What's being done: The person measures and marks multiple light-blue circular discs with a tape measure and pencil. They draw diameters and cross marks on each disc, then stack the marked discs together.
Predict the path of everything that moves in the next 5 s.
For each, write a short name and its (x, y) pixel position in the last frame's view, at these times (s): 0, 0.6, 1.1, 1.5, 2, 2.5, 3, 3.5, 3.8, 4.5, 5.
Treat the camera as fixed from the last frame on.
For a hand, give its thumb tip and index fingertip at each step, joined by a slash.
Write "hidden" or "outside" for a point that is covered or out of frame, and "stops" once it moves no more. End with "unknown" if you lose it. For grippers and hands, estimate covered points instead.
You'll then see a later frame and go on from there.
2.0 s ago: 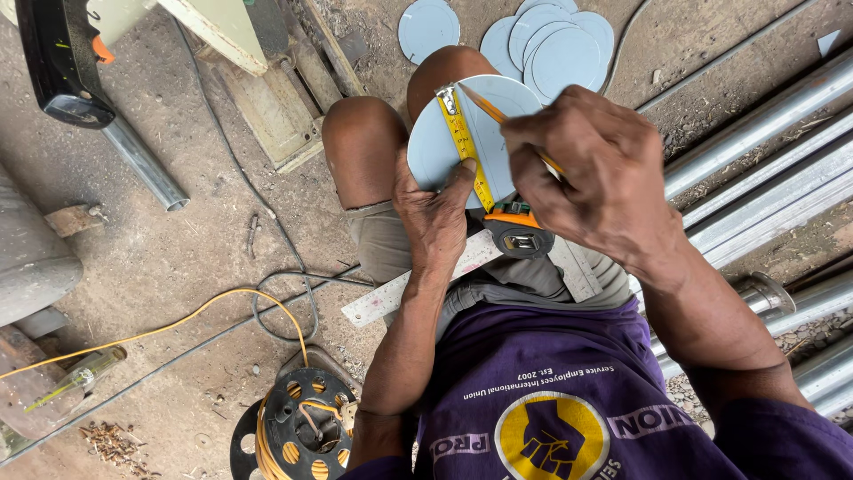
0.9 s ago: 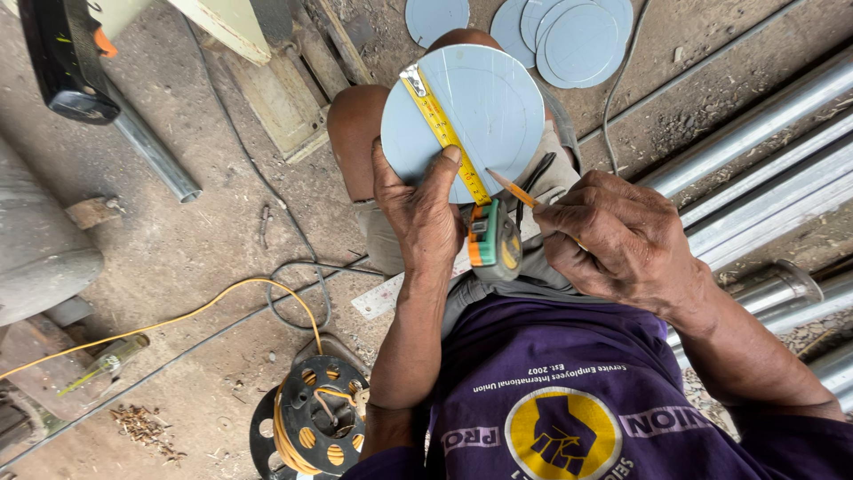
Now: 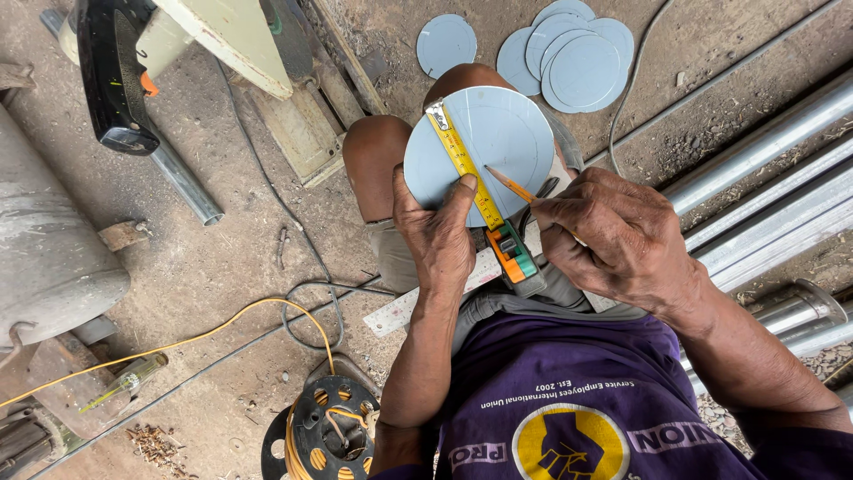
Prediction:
light-blue disc: (480, 155) (485, 156) (490, 162) (481, 159) (449, 146) (443, 140) (436, 133) (486, 154) (467, 153) (469, 143) (471, 141)
orange and green tape measure: (514, 256) (514, 262) (518, 264) (513, 261) (509, 238) (589, 203) (594, 194) (554, 195) (546, 176) stops
orange pencil: (533, 201) (528, 179) (531, 158) (585, 171) (535, 199) (655, 153) (660, 147) (569, 157) (610, 175) (557, 232) (546, 220)
left hand: (473, 184)/(440, 163) (477, 185)/(447, 161) (483, 190)/(456, 170) (473, 185)/(447, 164) (446, 175)/(414, 163) (405, 179)/(391, 152) (397, 175)/(384, 147) (432, 183)/(433, 150) (421, 174)/(422, 151) (422, 171)/(427, 148) (425, 168)/(432, 144)
right hand: (549, 216)/(542, 206) (541, 193)/(537, 186) (540, 172)/(538, 163) (594, 175)/(589, 183) (495, 293)/(532, 224) (572, 216)/(630, 176) (585, 208)/(640, 168) (532, 221)/(559, 163) (565, 206)/(587, 184) (551, 234)/(558, 230) (547, 219)/(551, 217)

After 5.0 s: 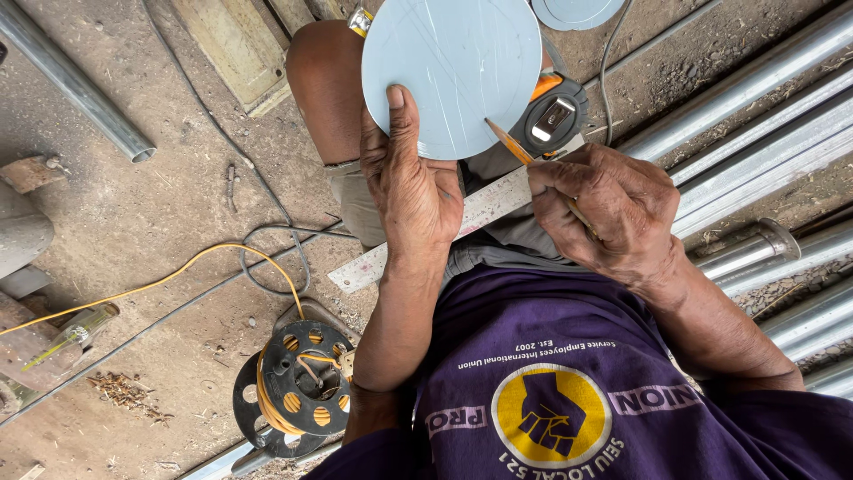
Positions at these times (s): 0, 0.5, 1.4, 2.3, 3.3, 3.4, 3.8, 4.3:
light-blue disc: (452, 69) (455, 60) (472, 80) (450, 57) (445, 18) (444, 21) (459, 35) (449, 33)
orange and green tape measure: (549, 115) (549, 115) (665, 81) (544, 147) (544, 130) (543, 134) (532, 145) (524, 150)
orange pencil: (540, 175) (635, 83) outside (596, 94) (602, 69) (598, 73) (580, 84) (560, 90)
left hand: (394, 104)/(402, 71) (397, 96)/(405, 65) (439, 116)/(418, 79) (365, 94)/(402, 54) (381, 38)/(400, 12) (382, 42)/(400, 15) (382, 55)/(415, 30) (423, 73)/(410, 57)
right hand: (540, 173)/(546, 171) (580, 128)/(598, 94) (638, 99)/(678, 61) (529, 169)/(568, 119) (525, 152)/(569, 108) (524, 151)/(568, 110) (517, 156)/(548, 111) (510, 166)/(539, 111)

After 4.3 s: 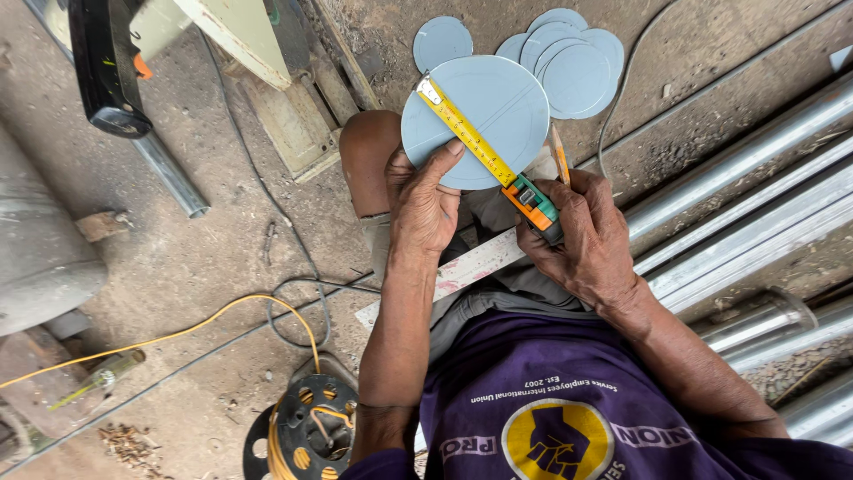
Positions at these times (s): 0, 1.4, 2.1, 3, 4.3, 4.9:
light-blue disc: (475, 121) (456, 121) (461, 118) (455, 119) (454, 124) (461, 123)
orange pencil: (561, 163) (547, 155) stops
left hand: (454, 149)/(444, 137) (457, 163)/(435, 133) (463, 163)/(436, 134) (458, 161)/(432, 137) (464, 163)/(441, 140) (467, 164)/(455, 153)

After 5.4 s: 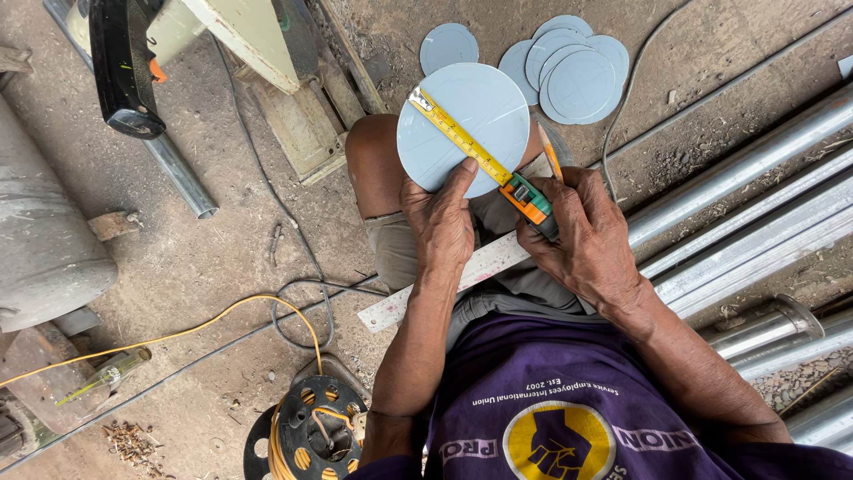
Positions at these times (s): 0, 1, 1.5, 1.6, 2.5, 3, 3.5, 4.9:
orange and green tape measure: (529, 203) (529, 211) (516, 217) (516, 218) (513, 218) (514, 218) (519, 211) (512, 221)
orange pencil: (554, 163) (562, 170) (553, 177) (552, 176) (586, 185) (569, 189) (543, 185) (526, 202)
left hand: (471, 168)/(455, 154) (484, 169)/(461, 143) (471, 166)/(448, 150) (470, 166)/(447, 148) (470, 170)/(453, 153) (470, 169)/(453, 150) (471, 169)/(454, 152) (474, 178)/(457, 172)
right hand: (523, 228)/(540, 177) (515, 236)/(540, 186) (499, 258)/(533, 187) (500, 266)/(534, 190) (569, 202)/(575, 159) (528, 243)/(553, 180) (516, 243)/(531, 185) (531, 213)/(517, 193)

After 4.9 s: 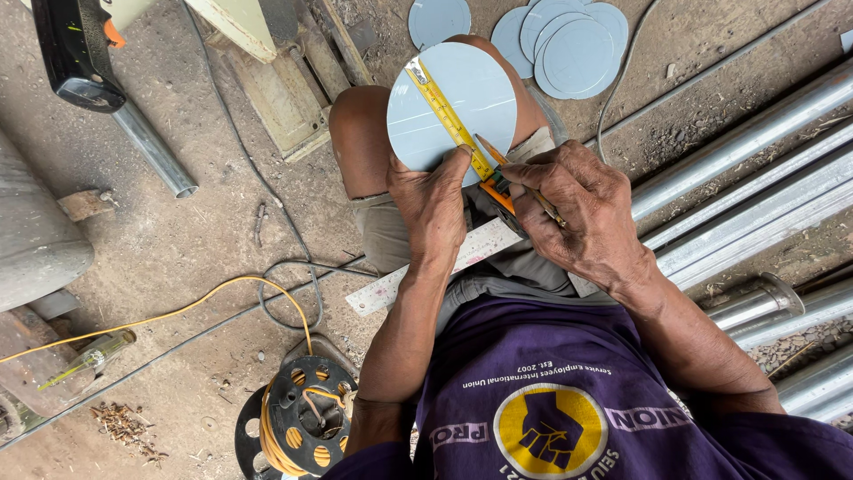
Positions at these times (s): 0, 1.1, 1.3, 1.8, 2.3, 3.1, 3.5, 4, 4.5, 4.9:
light-blue disc: (452, 113) (459, 117) (459, 119) (452, 110) (492, 112) (618, 79) (574, 55) stops
orange and green tape measure: (504, 200) (505, 207) (502, 208) (510, 194) (514, 224) (508, 226) (522, 203) (574, 12) outside (597, 4)
orange pencil: (520, 180) (494, 179) (493, 181) (528, 153) (556, 64) (688, 61) (672, 14) outside outside outside
left hand: (464, 154)/(447, 147) (469, 156)/(447, 132) (469, 156)/(447, 134) (464, 145)/(439, 125) (482, 157)/(457, 125) (454, 162)/(452, 147) (472, 141)/(460, 133) outside (435, 35)/outside (426, 45)/outside
right hand: (524, 191)/(510, 170) (529, 188)/(517, 175) (525, 189)/(527, 185) (485, 260)/(520, 166) (553, 105)/(545, 104) (663, 64)/(655, 63) (645, 21)/(646, 31) (519, 72)/outside outside (562, 19)/outside

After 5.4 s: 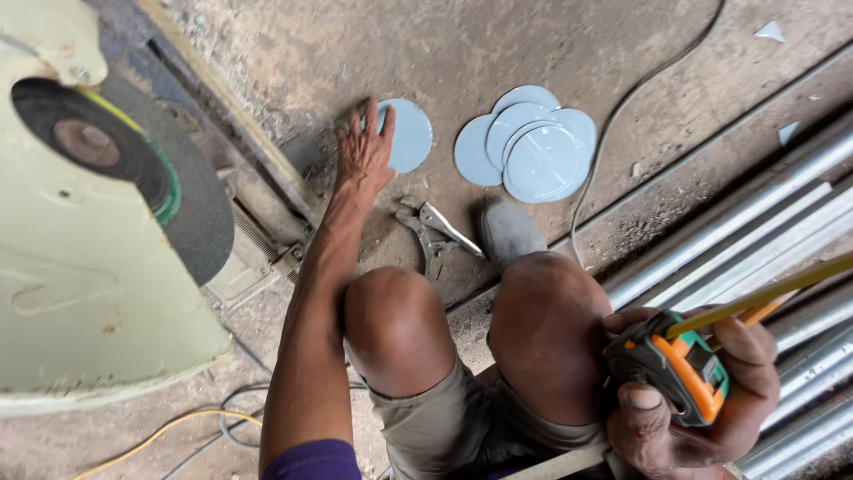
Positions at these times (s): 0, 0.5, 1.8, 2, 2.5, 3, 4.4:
light-blue disc: (396, 135) (393, 155) (488, 468) outside outside (494, 471) (496, 459)
orange and green tape measure: (668, 368) (665, 379) outside outside outside outside outside
orange pencil: (757, 313) (756, 322) (567, 478) (571, 477) (573, 468) (574, 470) (579, 451)
left hand: (390, 174)/(388, 104) (386, 154)/(377, 117) (435, 450)/(411, 408) (424, 464)/(403, 421) (470, 467)/(443, 422) (505, 453)/(472, 415) (510, 440)/(484, 424)
right hand: (638, 390)/(734, 339) (637, 409)/(728, 345) outside outside outside outside outside

